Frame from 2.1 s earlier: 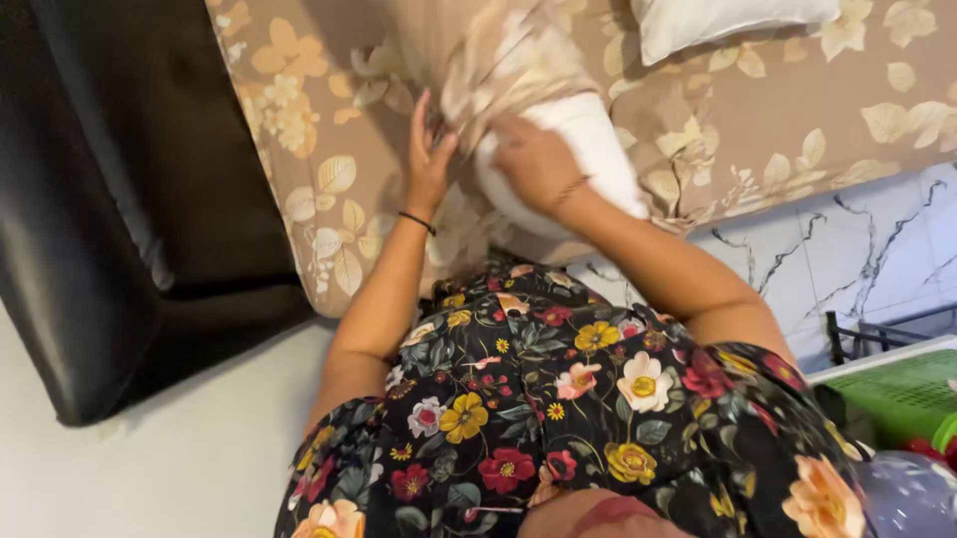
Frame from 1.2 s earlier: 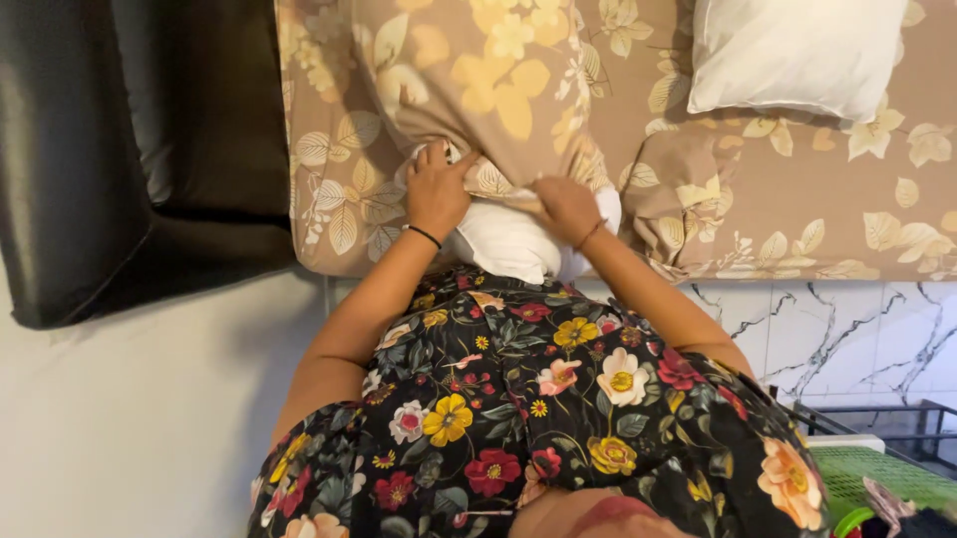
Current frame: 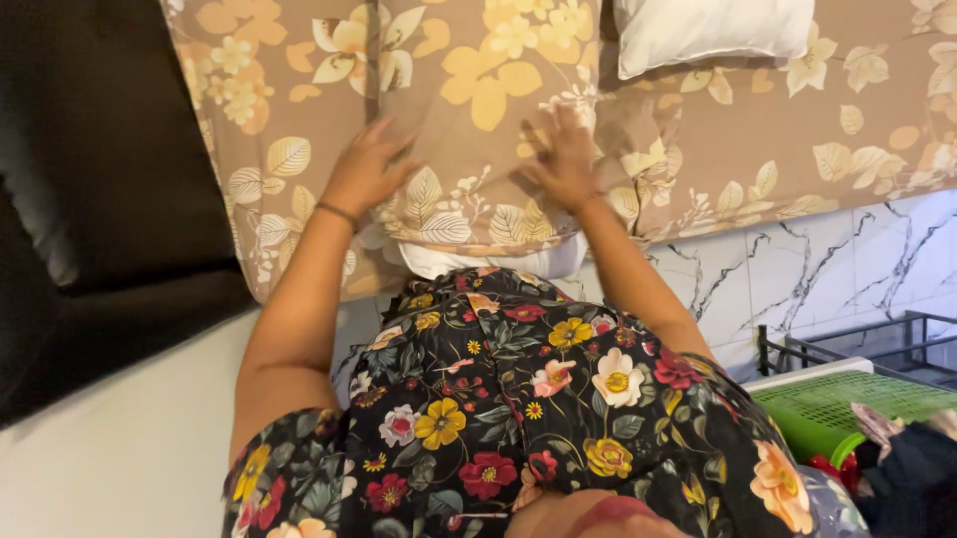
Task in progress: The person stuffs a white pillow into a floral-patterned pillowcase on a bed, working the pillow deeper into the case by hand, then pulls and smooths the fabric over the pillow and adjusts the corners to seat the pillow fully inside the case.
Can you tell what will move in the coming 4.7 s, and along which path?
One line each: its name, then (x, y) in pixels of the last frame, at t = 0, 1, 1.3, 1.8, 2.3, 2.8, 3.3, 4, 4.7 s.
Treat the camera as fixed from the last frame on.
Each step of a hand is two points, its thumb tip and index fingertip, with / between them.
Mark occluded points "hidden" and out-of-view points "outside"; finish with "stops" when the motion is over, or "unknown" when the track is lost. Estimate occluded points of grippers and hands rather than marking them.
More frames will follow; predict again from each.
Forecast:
floral pillowcase: (486, 112) (477, 47) (478, 56) (483, 56) (491, 61) (491, 61) (483, 58) (493, 66) (484, 60)
left hand: (419, 167)/(417, 134) (519, 93)/(509, 42) (520, 97)/(510, 48) (519, 97)/(508, 47) (521, 101)/(508, 53) (523, 100)/(510, 53) (520, 100)/(503, 63) (419, 10)/outside (392, 49)/(394, 30)
right hand: (521, 169)/(534, 115) outside outside outside (604, 32)/(604, 35) (575, 23)/(584, 4) (541, 72)/(543, 72) (542, 74)/(544, 31) (541, 75)/(544, 31)

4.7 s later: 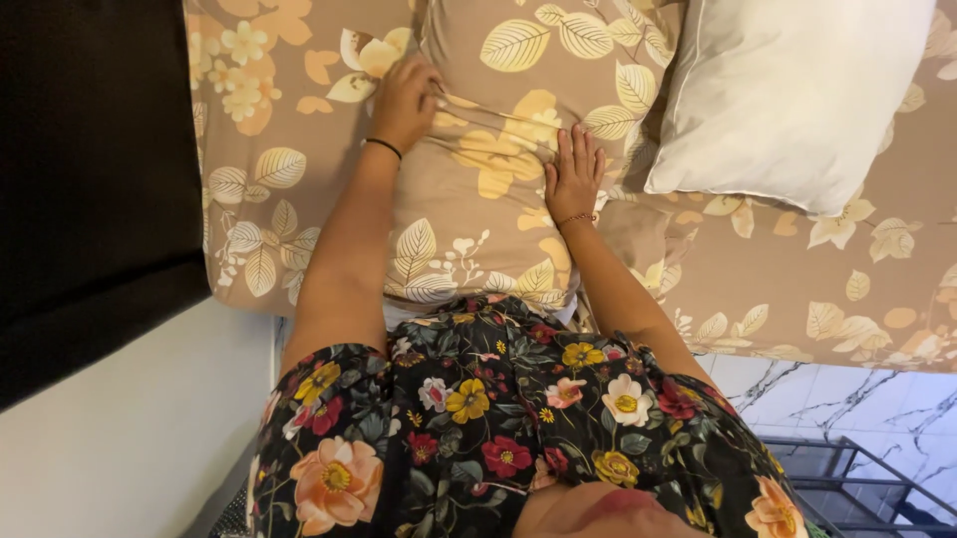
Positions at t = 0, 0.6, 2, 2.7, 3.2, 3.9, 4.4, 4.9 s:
floral pillowcase: (505, 134) (503, 135) (496, 127) (470, 130) (466, 125) (454, 136) (449, 117) (446, 93)
white pillow: hidden hidden (392, 302) (522, 295) (516, 287) (497, 266) (485, 246) (475, 258)
left hand: (427, 97)/(436, 82) (408, 62)/(407, 58) (395, 67)/(392, 72) (391, 139)/(390, 136) (387, 108)/(387, 106) (420, 76)/(421, 33) (425, 99)/(419, 53) (428, 91)/(425, 52)
right hand: (550, 163)/(564, 129) (548, 163)/(560, 130) (547, 158)/(560, 127) (541, 157)/(537, 142) (544, 181)/(548, 175) (485, 138)/(486, 133) (466, 83)/(468, 52) (451, 99)/(452, 98)

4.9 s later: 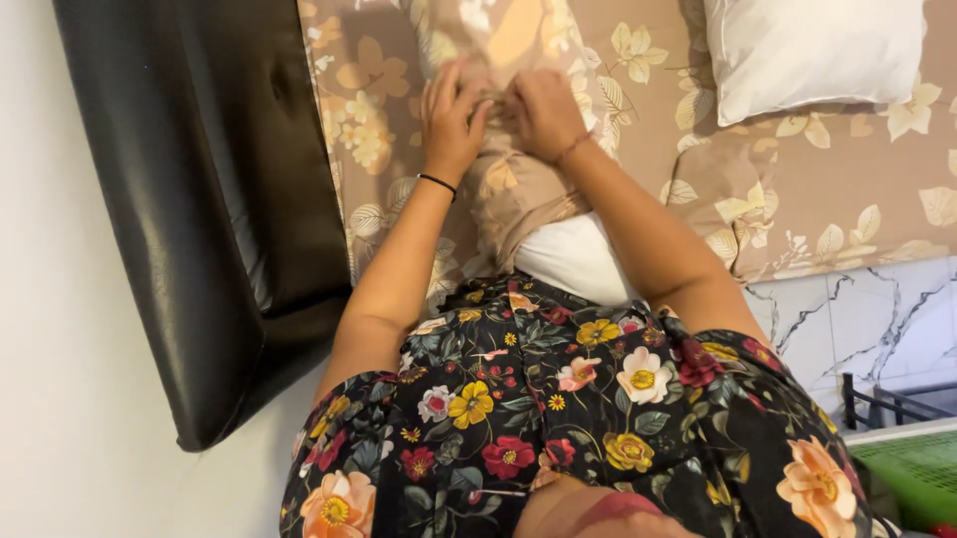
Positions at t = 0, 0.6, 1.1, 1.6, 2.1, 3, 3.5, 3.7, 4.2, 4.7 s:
floral pillowcase: (505, 97) (496, 104) (484, 110) (564, 106) (584, 131) (606, 126) (594, 132) (594, 128) (596, 122) (612, 120)
white pillow: (571, 254) (575, 252) (554, 241) (531, 240) (549, 262) (491, 269) (490, 268) (489, 266) (486, 270) (491, 259)
left hand: (488, 101)/(476, 65) (474, 135)/(474, 132) (426, 135)/(428, 140) (474, 109)/(470, 94) (575, 201)/(574, 157) (651, 179)/(656, 129) (652, 179)/(654, 129) (652, 180)/(652, 131) (649, 182)/(641, 138) (643, 183)/(646, 136)
right hand: (512, 101)/(513, 100) (533, 109)/(538, 111) (607, 136)/(607, 132) (636, 183)/(631, 190) (672, 212)/(669, 217) (741, 86)/(736, 90) (724, 41)/(737, 26) (720, 66)/(716, 69) (682, 129)/(683, 129) (679, 96)/(689, 84)

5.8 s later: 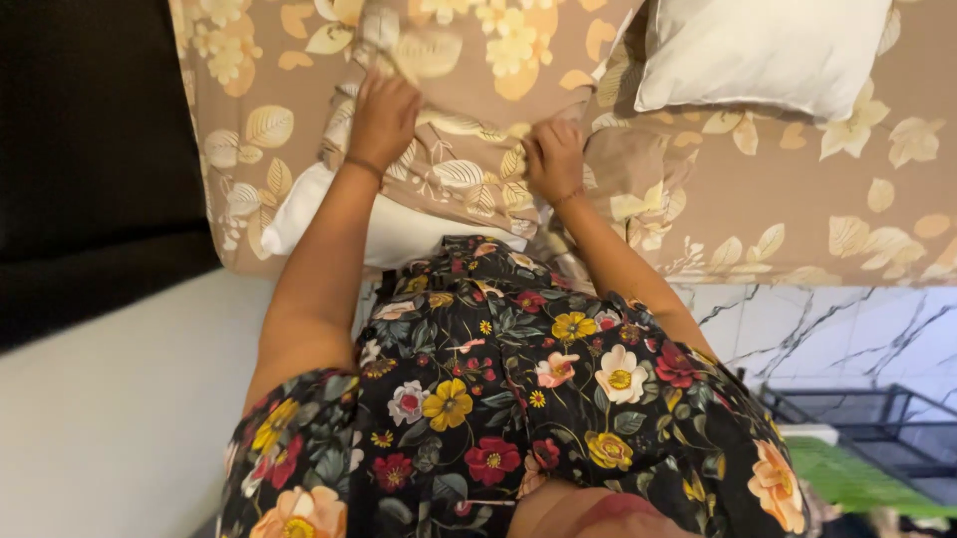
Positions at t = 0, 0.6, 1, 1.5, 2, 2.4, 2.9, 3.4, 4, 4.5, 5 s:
floral pillowcase: (471, 90) (402, 84) (384, 84) (402, 93) (420, 108) (434, 108) (393, 53) (326, 27) (343, 60) (326, 94) (346, 74)
white pillow: (396, 227) (350, 200) (332, 204) (353, 209) (443, 255) (443, 262) (401, 192) (350, 144) hidden hidden hidden
left hand: (416, 105)/(413, 105) (325, 91)/(327, 80) (320, 102)/(322, 96) (322, 177)/(326, 153) (300, 215)/(303, 210) (319, 223)/(320, 211) (335, 153)/(320, 103) (283, 120)/(252, 59) (297, 117)/(280, 76) (236, 190)/(224, 159) (313, 275)/(327, 254)
right hand: (527, 143)/(533, 141) (422, 153)/(428, 151) (409, 177)/(413, 174) (410, 216)/(422, 217) (464, 292)/(462, 292) (494, 238)/(497, 236) (422, 131)/(441, 97) (421, 107)/(416, 66) (377, 167)/(372, 153) (440, 224)/(418, 212) (460, 214)/(486, 218)

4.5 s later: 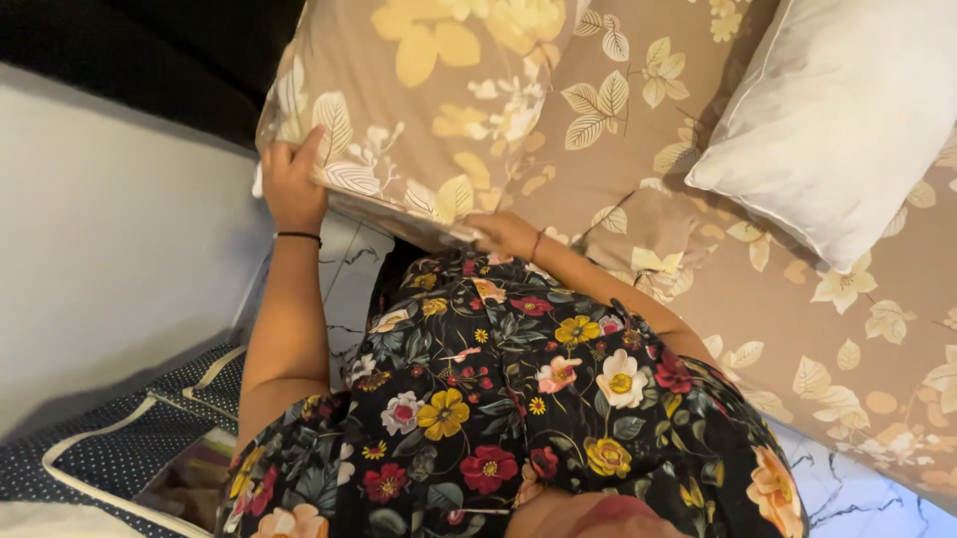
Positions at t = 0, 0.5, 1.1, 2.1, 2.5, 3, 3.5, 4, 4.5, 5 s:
floral pillowcase: (426, 97) (456, 90) (436, 52) (412, 25) (419, 38) (413, 42) (403, 48) (401, 51) (419, 75) (439, 78)
left hand: (317, 159)/(319, 128) (353, 255)/(374, 241) (351, 60)/(355, 35) (308, 13)/(309, 13) outside (290, 47)/(295, 53) (348, 37)/(345, 13) (356, 102)/(354, 84) (400, 142)/(401, 140) (418, 193)/(413, 169)
right hand: (480, 242)/(462, 225) (516, 248)/(534, 257) (432, 152)/(446, 95) (414, 154)/(435, 105) (413, 156)/(436, 106) (415, 152)/(437, 105) (420, 131)/(426, 121) (430, 142)/(430, 135) (452, 151)/(453, 145) (494, 202)/(491, 174)

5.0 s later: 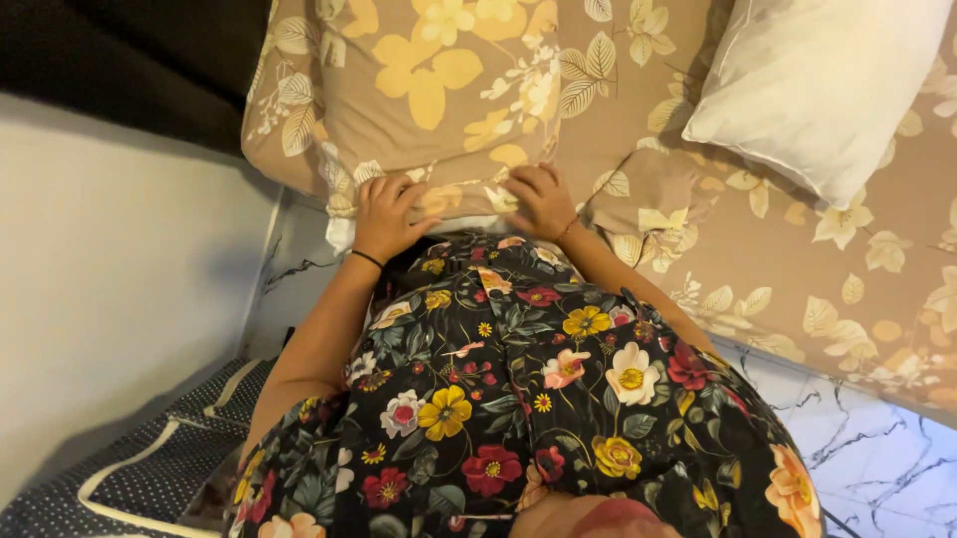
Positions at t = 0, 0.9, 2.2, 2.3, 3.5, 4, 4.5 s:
floral pillowcase: (441, 90) (436, 87) (583, 67) (581, 67) (540, 63) (528, 21) (570, 36)
white pillow: (456, 224) hidden (526, 193) (524, 192) (497, 137) (500, 63) (559, 120)
left hand: (431, 213)/(424, 189) (369, 219)/(334, 193) (499, 155)/(513, 111) (496, 161)/(506, 120) (452, 85)/(460, 61) outside outside
right hand: (510, 212)/(505, 184) (522, 226)/(521, 216) (597, 208)/(615, 196) (597, 192)/(616, 170) (504, 146)/(501, 146) (524, 80)/(524, 70) (481, 82)/(495, 48)

